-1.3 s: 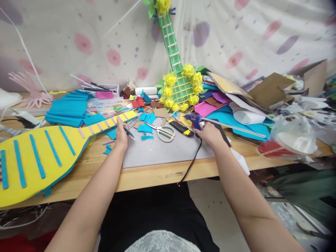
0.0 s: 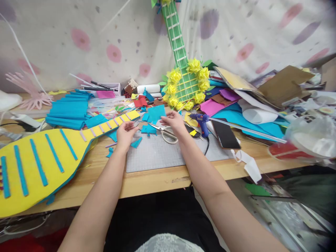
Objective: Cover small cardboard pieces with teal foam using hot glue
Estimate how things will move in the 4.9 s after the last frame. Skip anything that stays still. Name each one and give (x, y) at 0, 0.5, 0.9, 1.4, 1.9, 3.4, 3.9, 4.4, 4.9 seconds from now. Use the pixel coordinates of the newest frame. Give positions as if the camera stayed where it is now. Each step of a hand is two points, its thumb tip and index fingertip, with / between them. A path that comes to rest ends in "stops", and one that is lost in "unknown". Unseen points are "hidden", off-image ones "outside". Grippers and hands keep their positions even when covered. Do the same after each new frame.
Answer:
teal foam-covered square: (156, 114) (171, 109) (170, 113) (172, 113) (144, 123) (148, 125) (135, 119) (130, 132) (131, 135)
white-handled scissors: (165, 133) (165, 133) (165, 133) (165, 133) (165, 133) (165, 133) (165, 133) (165, 133) (176, 131)
left hand: (140, 127)/(134, 124) (135, 124)/(135, 124) (129, 129)/(125, 125) (115, 123)/(117, 121) (137, 125)/(137, 124) (144, 128)/(141, 127) (127, 121)/(124, 122) (122, 130)/(122, 131) (124, 127)/(124, 123)
right hand: (158, 118)/(166, 116) (171, 113)/(175, 114) (172, 114)/(174, 114) (174, 112)/(175, 113) (151, 130)/(148, 128) (151, 123)/(153, 123) (151, 123)/(152, 121) (165, 124)/(159, 120) (151, 130)/(152, 122)

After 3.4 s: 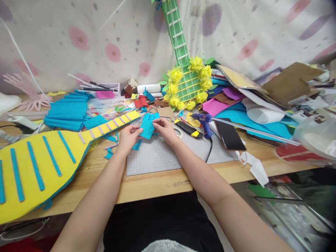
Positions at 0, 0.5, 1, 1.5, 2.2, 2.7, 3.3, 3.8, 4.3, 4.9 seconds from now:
teal foam-covered square: (148, 127) (133, 121) (128, 134) (129, 138) stops
small brown cardboard piece: (142, 127) (142, 127) (142, 127) (148, 126) (151, 122) (162, 118) (163, 116) (157, 127) (154, 123) (157, 120)
teal foam sheet: (95, 122) (95, 122) (95, 122) (95, 122) (95, 122) (98, 121) (112, 103) (148, 120) (148, 119) (149, 125)
white-handled scissors: (177, 132) (177, 132) (177, 132) (177, 132) (170, 139) stops
left hand: (144, 129)/(141, 128) (126, 122)/(124, 122) (122, 131)/(121, 132) (124, 127)/(124, 124) (142, 123)/(143, 115) (95, 120)/(91, 111) (114, 106)/(113, 104) (151, 126)/(146, 121) (154, 129)/(149, 121) (143, 126)/(141, 125)
right hand: (152, 123)/(154, 123) (152, 123)/(152, 121) (166, 124)/(160, 121) (151, 130)/(153, 123) (157, 119)/(155, 122) (162, 121)/(163, 116) (164, 117)/(166, 116) (162, 124)/(163, 123) (158, 121)/(159, 120) (162, 119)/(165, 120)

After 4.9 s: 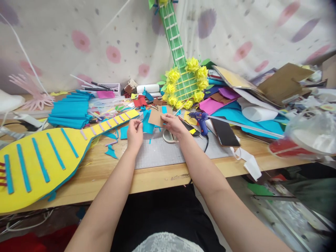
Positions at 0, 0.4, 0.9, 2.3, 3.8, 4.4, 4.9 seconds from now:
small brown cardboard piece: (155, 118) (150, 125) (151, 125) (145, 128) (147, 127) (144, 127) (144, 125)
left hand: (142, 124)/(140, 123) (149, 126)/(140, 120) (142, 125)/(141, 120) (143, 123)/(139, 120) (149, 127)/(145, 121) (151, 129)/(146, 123) (150, 128)/(148, 124)
right hand: (160, 116)/(164, 118) (155, 122)/(158, 123) (156, 123)/(159, 122) (151, 127)/(151, 121) unknown

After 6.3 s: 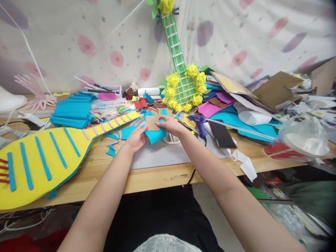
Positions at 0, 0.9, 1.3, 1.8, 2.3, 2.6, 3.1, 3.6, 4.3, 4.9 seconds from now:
small brown cardboard piece: (152, 123) (153, 126) (159, 122) (156, 121) (150, 125) (145, 124) stops
blue hot glue gun: (198, 121) (198, 121) (198, 121) (198, 121) (198, 121) (198, 121) (198, 118) (206, 108) (164, 114) (161, 110)
left hand: (148, 124)/(151, 122) (144, 126)/(147, 123) (141, 124)/(142, 120) (145, 123)/(140, 115) (154, 130)/(148, 117) (150, 126)/(144, 118) (145, 124)/(144, 121) (146, 124)/(145, 121) (141, 124)/(146, 121) (138, 121)/(147, 121)
right hand: (154, 124)/(156, 120) (156, 128)/(158, 125) (163, 123)/(165, 121) (159, 123)/(161, 118) (156, 127)/(157, 127) (190, 129)/(196, 134) (195, 123)/(198, 123) (201, 113)/(202, 113) (160, 118)/(165, 124) (158, 114)/(164, 121)

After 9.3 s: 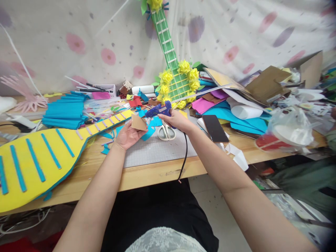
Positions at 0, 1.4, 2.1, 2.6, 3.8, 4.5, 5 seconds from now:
blue hot glue gun: hidden (163, 113) (162, 117) (159, 116) (157, 111) (153, 107) (157, 114)

